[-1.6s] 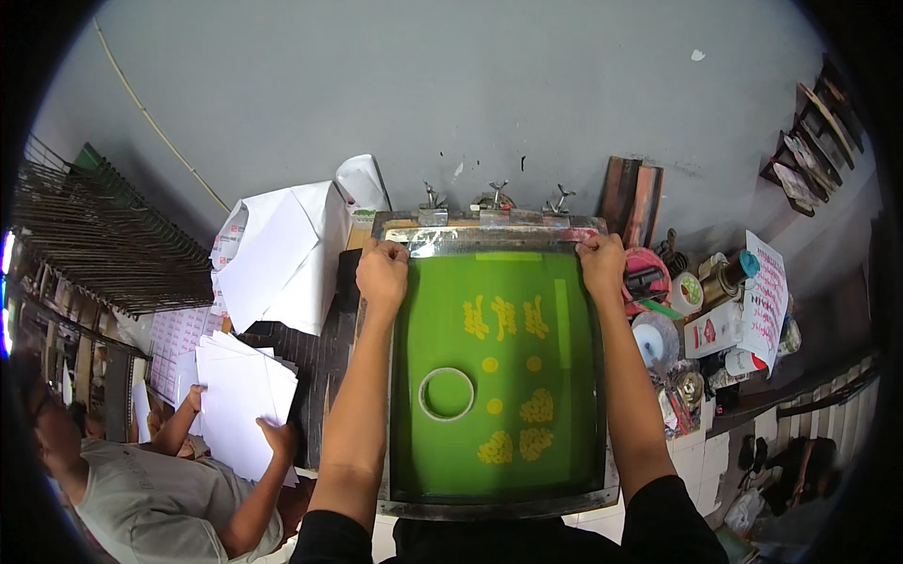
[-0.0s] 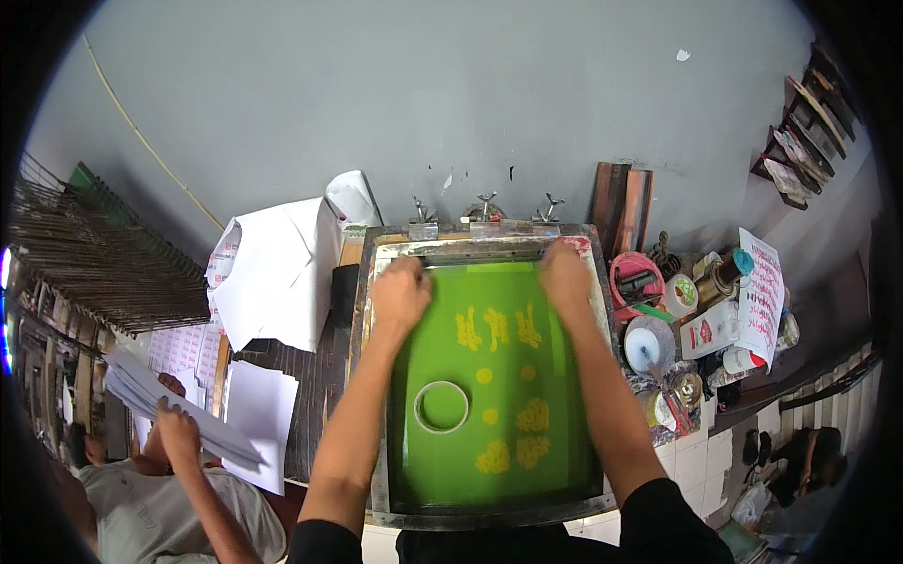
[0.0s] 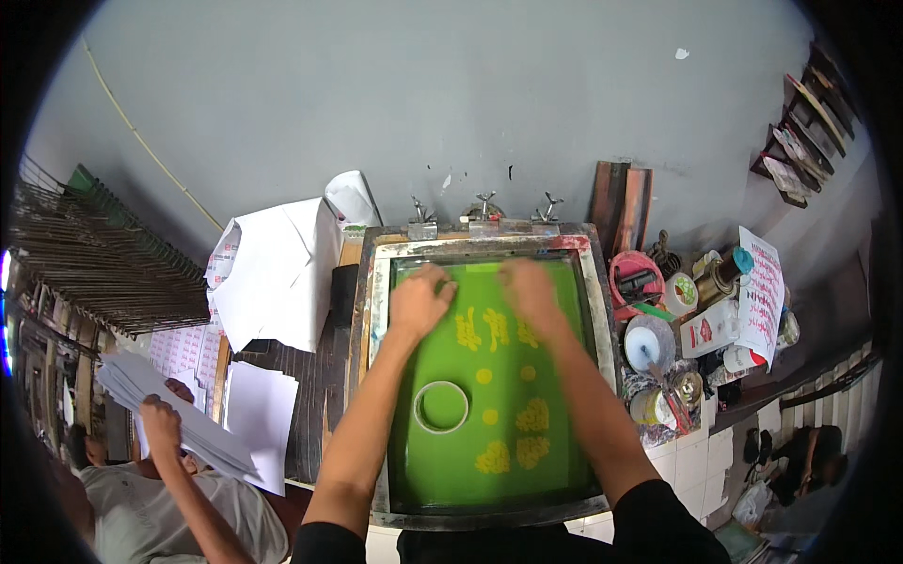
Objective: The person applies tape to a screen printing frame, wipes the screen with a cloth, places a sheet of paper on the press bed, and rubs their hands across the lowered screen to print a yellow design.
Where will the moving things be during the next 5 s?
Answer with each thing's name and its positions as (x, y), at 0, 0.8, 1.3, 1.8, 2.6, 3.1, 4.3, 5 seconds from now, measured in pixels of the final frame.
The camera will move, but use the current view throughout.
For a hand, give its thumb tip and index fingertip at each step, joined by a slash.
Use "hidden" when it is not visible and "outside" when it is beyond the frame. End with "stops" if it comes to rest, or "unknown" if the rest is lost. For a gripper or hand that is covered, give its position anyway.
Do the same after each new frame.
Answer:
roll of clear tape: (442, 406) (442, 406) (442, 406) (442, 406) (435, 399) (439, 460) (409, 519) (400, 527)
left hand: (439, 282)/(433, 277) (412, 281)/(404, 267) (421, 263)/(405, 237) (392, 258)/(405, 243) (412, 439)/(431, 428) (441, 503)/(442, 495) (416, 527)/(406, 509) (405, 552)/(415, 510)
right hand: (515, 272)/(513, 259) (551, 275)/(570, 254) (446, 289)/(441, 268) (548, 272)/(557, 259) (481, 436)/(486, 400) (482, 482)/(484, 468) (588, 494)/(605, 483) (674, 393)/(683, 381)

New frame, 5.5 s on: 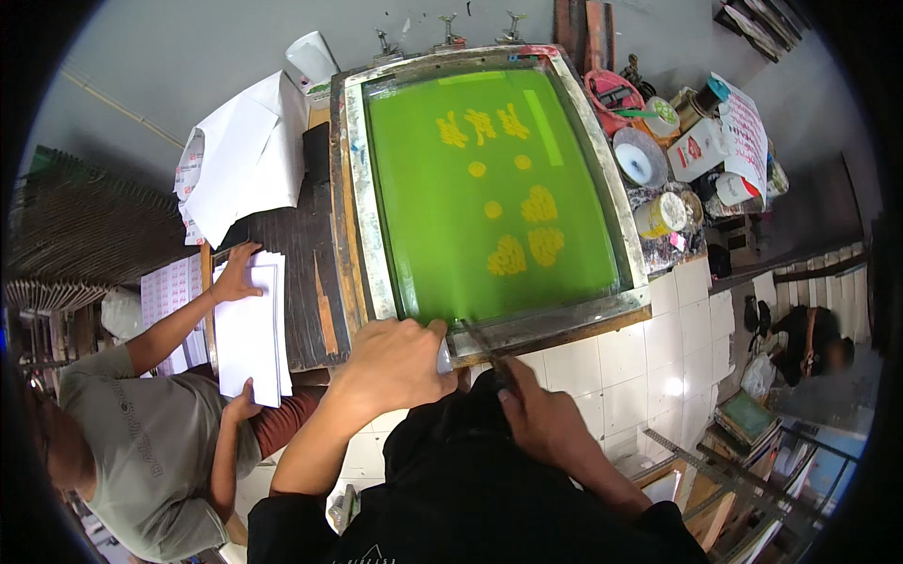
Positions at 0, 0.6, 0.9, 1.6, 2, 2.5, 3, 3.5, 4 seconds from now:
roll of clear tape: (443, 354) (447, 354) (447, 352) (432, 341) (508, 295) (501, 249) (438, 275) (411, 287) (416, 288)
red utility knife: (497, 365) (472, 385) (470, 369) (549, 270) (566, 229) (632, 212) (648, 204) (497, 294) (461, 314)
strip of clear tape: hidden hidden hidden hidden hidden hidden (549, 245) (518, 261) (514, 259)
left hand: (447, 376)/(432, 334) (454, 371)/(428, 341) (459, 368)/(426, 338) (451, 364)/(439, 303) (533, 317)/(527, 252) (519, 251)/(519, 222) (451, 267)/(452, 252) (416, 280)/(412, 262) (421, 279)/(414, 268)
right hand: (508, 399)/(516, 357) (473, 411)/(484, 377) (474, 401)/(485, 366) (515, 301)/(519, 299) (540, 269)/(544, 272) (612, 224)/(624, 226) (614, 226)/(638, 221) (508, 327)/(515, 286) (456, 341)/(466, 306)

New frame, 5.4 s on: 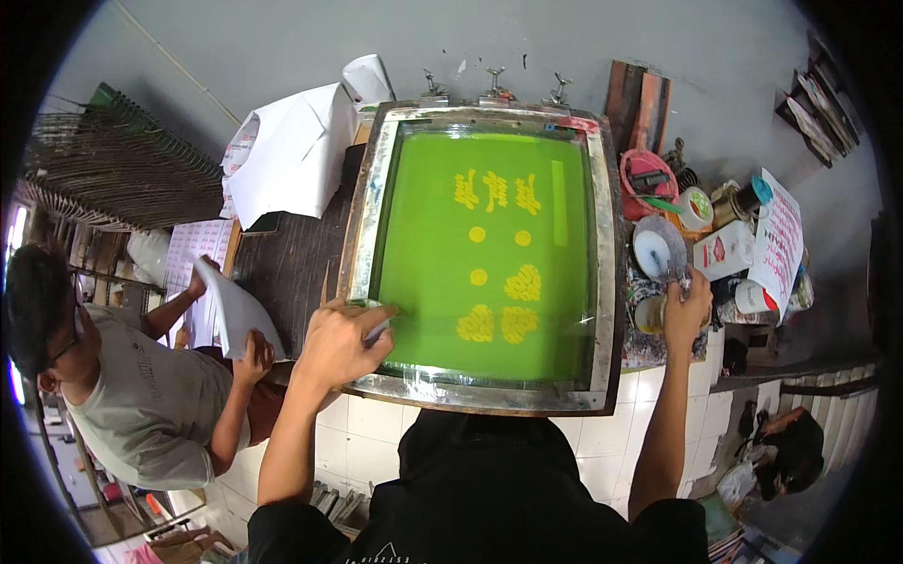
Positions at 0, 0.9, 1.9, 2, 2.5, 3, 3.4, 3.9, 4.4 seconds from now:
roll of clear tape: (374, 329) (426, 250) (423, 263) stops
red utility knife: (683, 276) (675, 310) stops
strip of clear tape: (487, 327) (480, 307) (533, 349) (533, 347) (512, 202) (488, 116) (490, 119) stops
left hand: (385, 334)/(389, 312) (445, 287)/(457, 256) (441, 381)/(446, 375) (441, 378)/(446, 372) (410, 210)/(409, 198) (425, 130)/(418, 137) (423, 124)/(418, 132) (426, 122)/(416, 133) (422, 116)/(408, 124)
right hand: (670, 283)/(682, 267) (524, 313)/(520, 299) (615, 326)/(602, 306) (612, 326)/(604, 311) (624, 226)/(623, 219) (571, 133)/(575, 133) (570, 131)/(579, 137) (569, 131)/(587, 136) (578, 127)/(588, 134)

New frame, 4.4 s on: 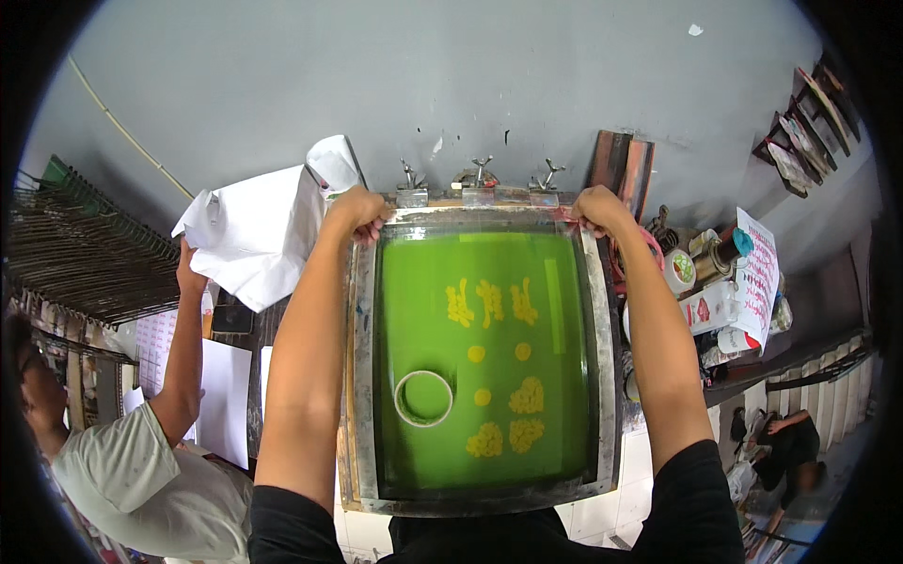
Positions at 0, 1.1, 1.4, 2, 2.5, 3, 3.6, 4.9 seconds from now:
left hand: (395, 211)/(380, 219) (396, 235)/(420, 200) (394, 240)/(416, 200) (355, 384)/(360, 362) (434, 494)/(433, 491) (428, 495)/(431, 492) (420, 490)/(418, 489) (421, 497)/(404, 472)
right hand: (560, 208)/(571, 213) (491, 234)/(482, 191) (463, 235)/(469, 195) (587, 449)/(592, 448) (584, 474)/(581, 473) (590, 512)/(590, 508) (582, 485)/(584, 473) (576, 480)/(587, 447)

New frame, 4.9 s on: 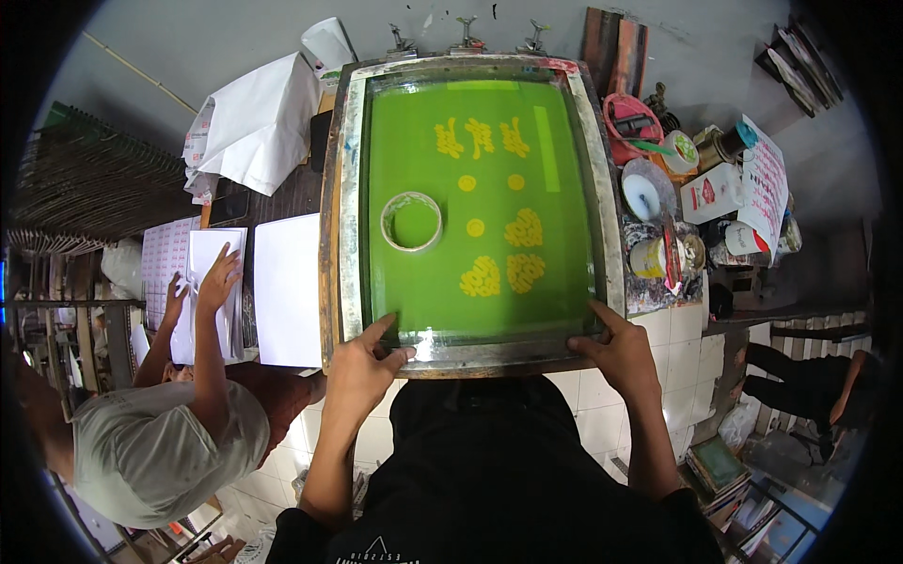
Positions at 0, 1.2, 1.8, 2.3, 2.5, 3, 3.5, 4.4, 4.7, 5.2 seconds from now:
green screen printing frame: (476, 206) (476, 206) (476, 206) (473, 188) (471, 171) stops
left hand: (407, 355)/(390, 326) (435, 371)/(435, 339) (419, 357)/(398, 306) (368, 261)/(341, 212) (366, 244)/(341, 199) (366, 240)/(342, 195) (369, 231)/(345, 191) (361, 226)/(340, 196) (361, 222)/(340, 196) (368, 220)/(347, 191)
right hand: (580, 345)/(591, 309) (489, 370)/(480, 339) (569, 345)/(585, 302) (592, 242)/(604, 226) (588, 226)/(600, 212) (587, 211)/(600, 203) (543, 27)/(551, 38) (532, 9)/(534, 39) (502, 9)/(522, 36) (465, 10)/(473, 39)

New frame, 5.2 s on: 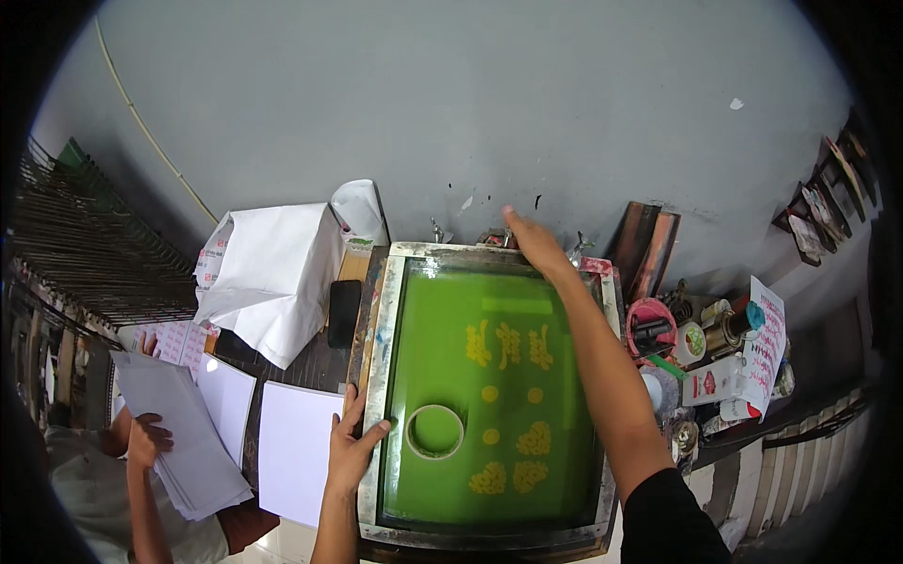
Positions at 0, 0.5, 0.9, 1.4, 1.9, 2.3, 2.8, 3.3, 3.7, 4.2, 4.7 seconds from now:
metal wing-screw clamp: (439, 233) (439, 233) (444, 236) (440, 253) (442, 244) stops
left hand: (389, 428)/(369, 389) (391, 424)/(370, 388) (394, 424)/(372, 387) (390, 425)/(366, 388) (457, 554)/(464, 498) (449, 547)/(471, 502) (452, 551)/(470, 504) (454, 550)/(470, 501) (459, 551)/(475, 498) (467, 533)/(458, 495) (462, 523)/(453, 494)
right hand: (513, 203)/(512, 227) (501, 202)/(510, 208) (431, 205)/(443, 228) (428, 213)/(443, 218) (539, 211)/(537, 188) (603, 234)/(585, 221) (594, 229)/(590, 222) (576, 227)/(586, 235) (582, 227)/(590, 240) (590, 249)/(578, 232) (584, 248)/(592, 240)

